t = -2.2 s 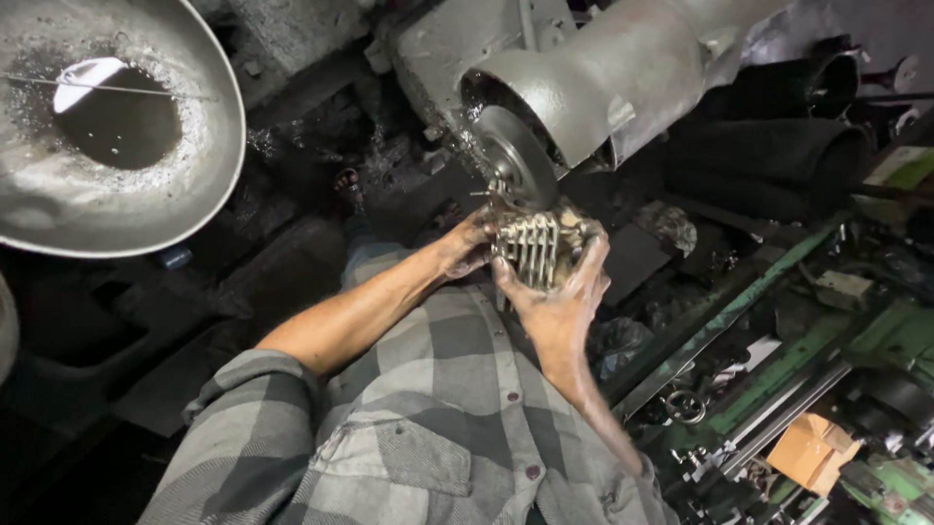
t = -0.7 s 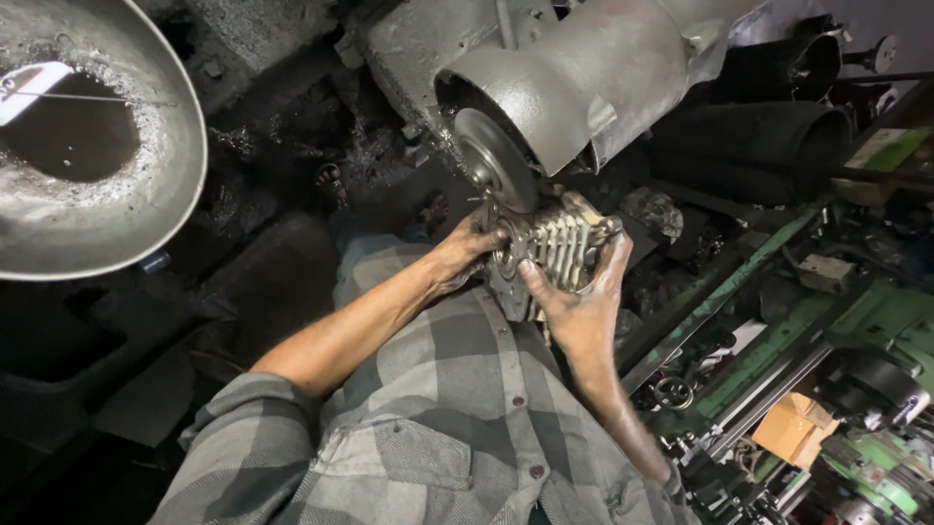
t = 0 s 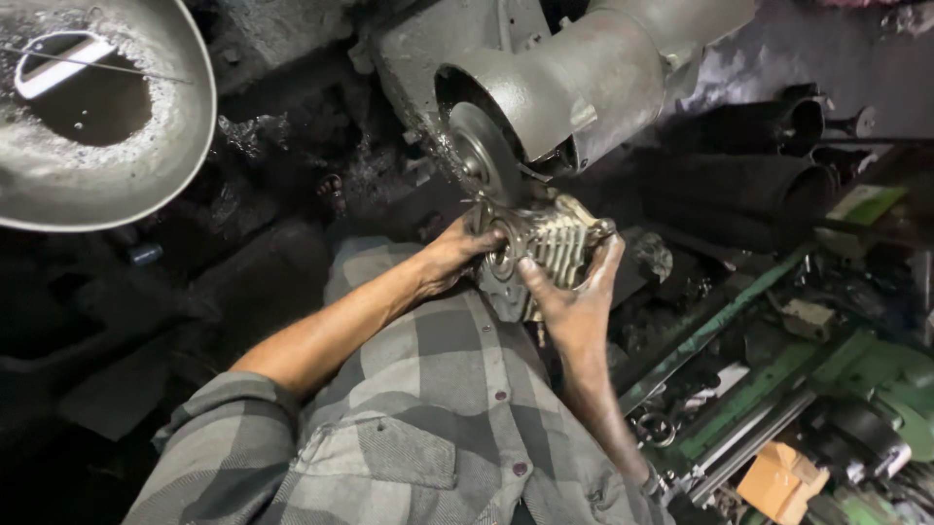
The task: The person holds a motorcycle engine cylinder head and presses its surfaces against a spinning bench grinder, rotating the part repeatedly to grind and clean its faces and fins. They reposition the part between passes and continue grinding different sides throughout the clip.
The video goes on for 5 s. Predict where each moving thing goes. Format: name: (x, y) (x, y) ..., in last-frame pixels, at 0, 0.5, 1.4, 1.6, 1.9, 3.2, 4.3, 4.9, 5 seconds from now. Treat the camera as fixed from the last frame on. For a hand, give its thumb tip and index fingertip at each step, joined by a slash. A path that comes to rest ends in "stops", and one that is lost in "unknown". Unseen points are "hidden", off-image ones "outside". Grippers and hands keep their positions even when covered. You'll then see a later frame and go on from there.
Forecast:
finned metal engine cylinder head: (540, 254) (565, 280) (496, 329) (438, 364) (395, 367) (453, 263) (557, 280) (512, 265) (504, 259)
left hand: (502, 235)/(511, 213) (554, 298)/(520, 227) (418, 264)/(467, 255) (362, 331)/(406, 288) (328, 378)/(352, 314) (464, 302)/(407, 229) (530, 318)/(505, 237) (492, 301)/(474, 224) (489, 286)/(465, 221)
right hand: (525, 261)/(594, 220) (570, 311)/(633, 276) (583, 347)/(504, 261) (500, 362)/(429, 305) (484, 407)/(441, 337) (504, 243)/(481, 224) (618, 285)/(589, 233) (570, 274)/(551, 230) (561, 261)/(544, 224)

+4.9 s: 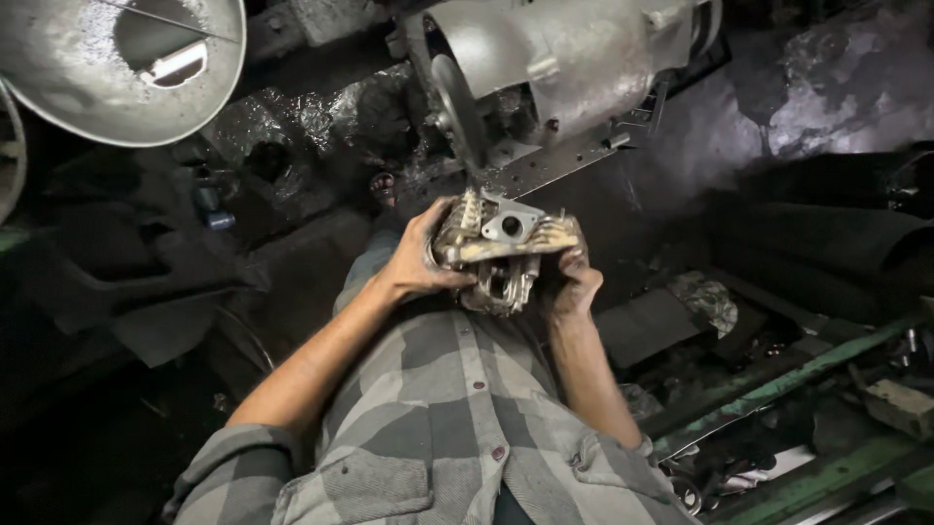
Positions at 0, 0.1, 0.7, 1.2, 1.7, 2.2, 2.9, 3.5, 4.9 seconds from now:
finned metal engine cylinder head: (504, 249) (497, 243) (506, 259) (473, 229) (462, 208) (474, 244) (523, 244) (503, 234) (456, 253)
left hand: (474, 281)/(469, 200) (473, 264)/(463, 199) (472, 278)/(477, 204) (471, 252)/(423, 183) (486, 219)/(406, 165) (449, 239)/(429, 179) (474, 202)/(508, 219) (455, 191)/(507, 212) (374, 256)/(427, 236)
right hand: (564, 268)/(554, 222) (559, 254)/(549, 216) (557, 277)/(557, 239) (531, 214)/(510, 194) (509, 195)/(457, 184) (539, 242)/(532, 204) (550, 252)/(565, 234) (518, 229)/(546, 205) (485, 315)/(506, 259)

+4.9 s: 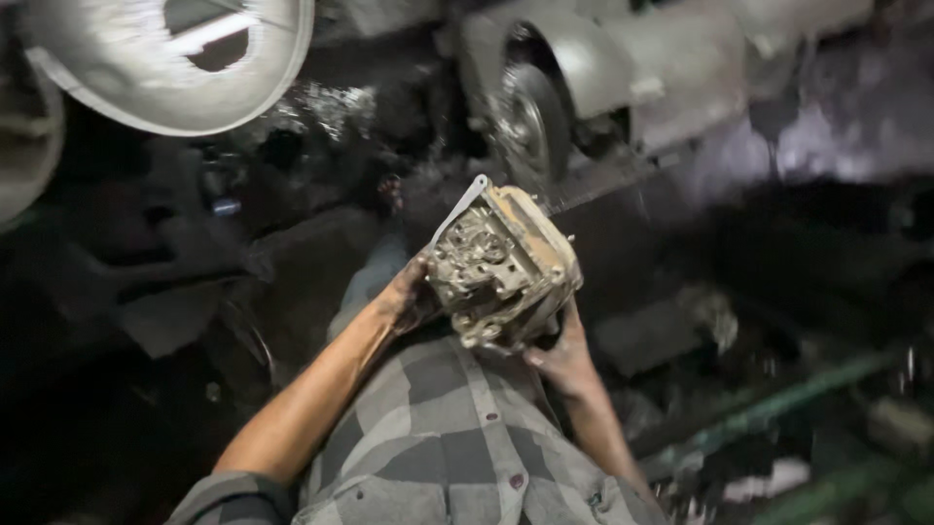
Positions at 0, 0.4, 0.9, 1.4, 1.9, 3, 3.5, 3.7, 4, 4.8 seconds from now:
finned metal engine cylinder head: (501, 264) (543, 301) (560, 259) (541, 249) (455, 249) (580, 246) (487, 234) (462, 276) (473, 287) (520, 287)
left hand: (419, 263)/(466, 243) (499, 268)/(518, 242) (522, 208)/(566, 233) (510, 202)/(554, 224) (410, 235)/(440, 226) (526, 203)/(566, 224) (447, 223)/(477, 217) (402, 234)/(412, 195) (449, 273)/(453, 218) (518, 260)/(492, 237)
right hand: (532, 330)/(548, 273) (562, 343)/(601, 295) (546, 270)/(618, 221) (538, 255)/(591, 215) (495, 258)/(504, 217) (621, 254)/(637, 226) (538, 234)/(534, 219) (525, 263)/(501, 226) (520, 262)/(484, 235) (638, 363)/(633, 343)

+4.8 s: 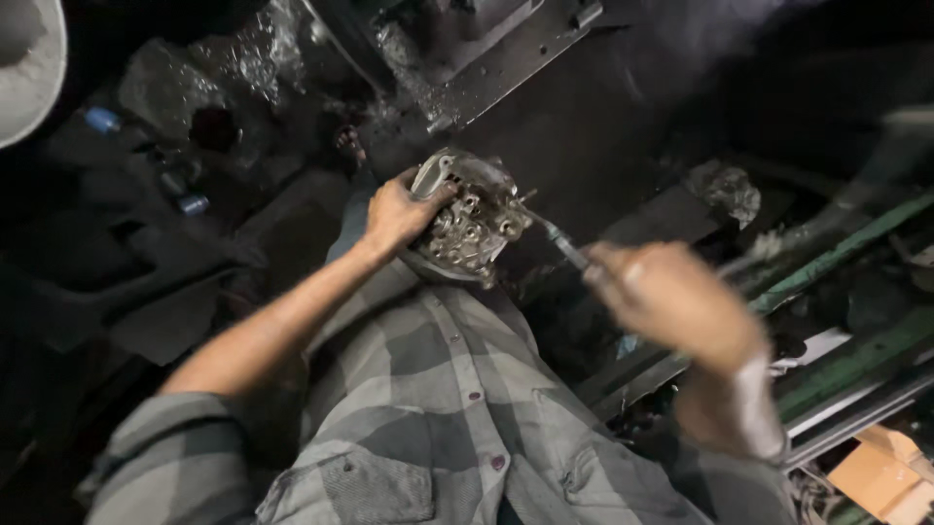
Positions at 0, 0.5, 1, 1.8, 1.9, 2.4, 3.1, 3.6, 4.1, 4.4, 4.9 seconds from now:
finned metal engine cylinder head: (466, 219) (480, 204) (479, 206) (458, 195) (452, 196) (464, 194) (445, 172) (456, 199) (482, 218) (494, 206) (508, 215)
thin metal hand tool: (560, 242) (568, 223) hidden hidden hidden hidden hidden hidden hidden (579, 145) hidden
left hand: (452, 190)/(423, 170) (447, 174)/(447, 171) (433, 170)/(454, 178) (372, 155)/(449, 134) (372, 155)/(450, 135) (403, 145)/(458, 130) (372, 113)/(449, 114) (390, 195)/(413, 156) (438, 205)/(447, 165) (453, 186)/(445, 159) (458, 201)/(468, 182)
right hand: (589, 277)/(587, 255) (585, 247)/(580, 236) (536, 247)/(524, 172) (440, 230)/(534, 169) (433, 226)/(526, 169) (446, 218)/(530, 174) (430, 189)/(506, 131) (484, 224)/(523, 160) (521, 206)/(512, 147) (618, 148)/(602, 128) (580, 248)/(564, 199)

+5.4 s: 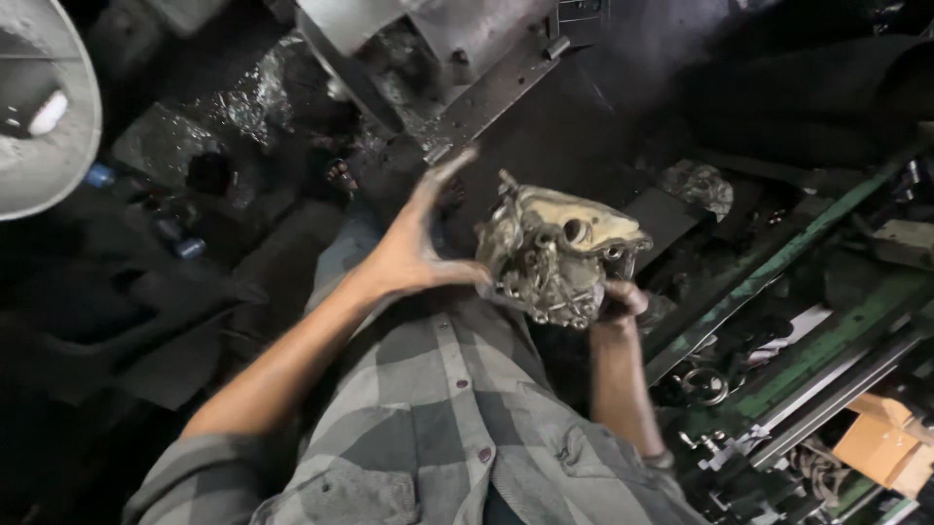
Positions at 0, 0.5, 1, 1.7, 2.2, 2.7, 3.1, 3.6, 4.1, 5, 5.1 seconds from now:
finned metal engine cylinder head: (560, 251) (504, 257) (500, 218) (473, 199) (518, 191) (489, 195) (449, 197) (474, 251) (503, 228) (364, 241) (345, 235)
left hand: (477, 276)/(465, 175) (471, 269)/(445, 181) (451, 225)/(465, 177) (411, 183)/(462, 171) (438, 162)/(496, 164) (409, 165)/(472, 165) (383, 176)/(434, 170) (398, 226)/(415, 191) (431, 210)/(482, 191) (339, 278)/(333, 197) (323, 279)/(317, 201)
right hand: (607, 284)/(597, 222) (561, 281)/(546, 222) (527, 217)/(553, 155) (488, 176)/(520, 126) (545, 174)/(578, 138) (522, 169)/(546, 144) (475, 173)/(504, 146) (511, 232)/(508, 189) (520, 236)/(553, 183) (391, 258)/(418, 202) (348, 270)/(380, 208)

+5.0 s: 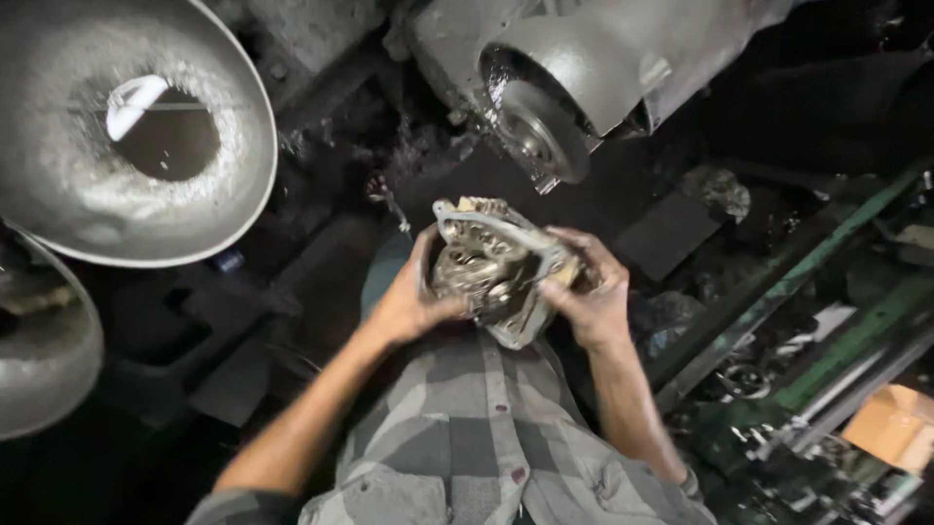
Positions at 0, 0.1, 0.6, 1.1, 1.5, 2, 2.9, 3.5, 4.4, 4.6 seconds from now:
finned metal engine cylinder head: (496, 270) (482, 266) (513, 300) (626, 333) (686, 254) (728, 186) (676, 267) (525, 240) (608, 223) (662, 262)
left hand: (473, 305)/(448, 226) (462, 307)/(434, 230) (478, 297)/(505, 257) (638, 338)/(656, 296) (696, 260)/(707, 231) (730, 174)/(732, 146) (642, 308)/(598, 252) (498, 283)/(469, 225) (571, 253)/(553, 205) (587, 299)/(589, 204)
right hand: (535, 288)/(552, 235) (500, 301)/(527, 243) (651, 310)/(654, 280) (744, 361)/(734, 344) (810, 308)/(799, 291) (854, 208)/(839, 191) (747, 278)/(699, 197) (588, 201)/(551, 187) (679, 212)/(654, 192) (752, 259)/(739, 211)

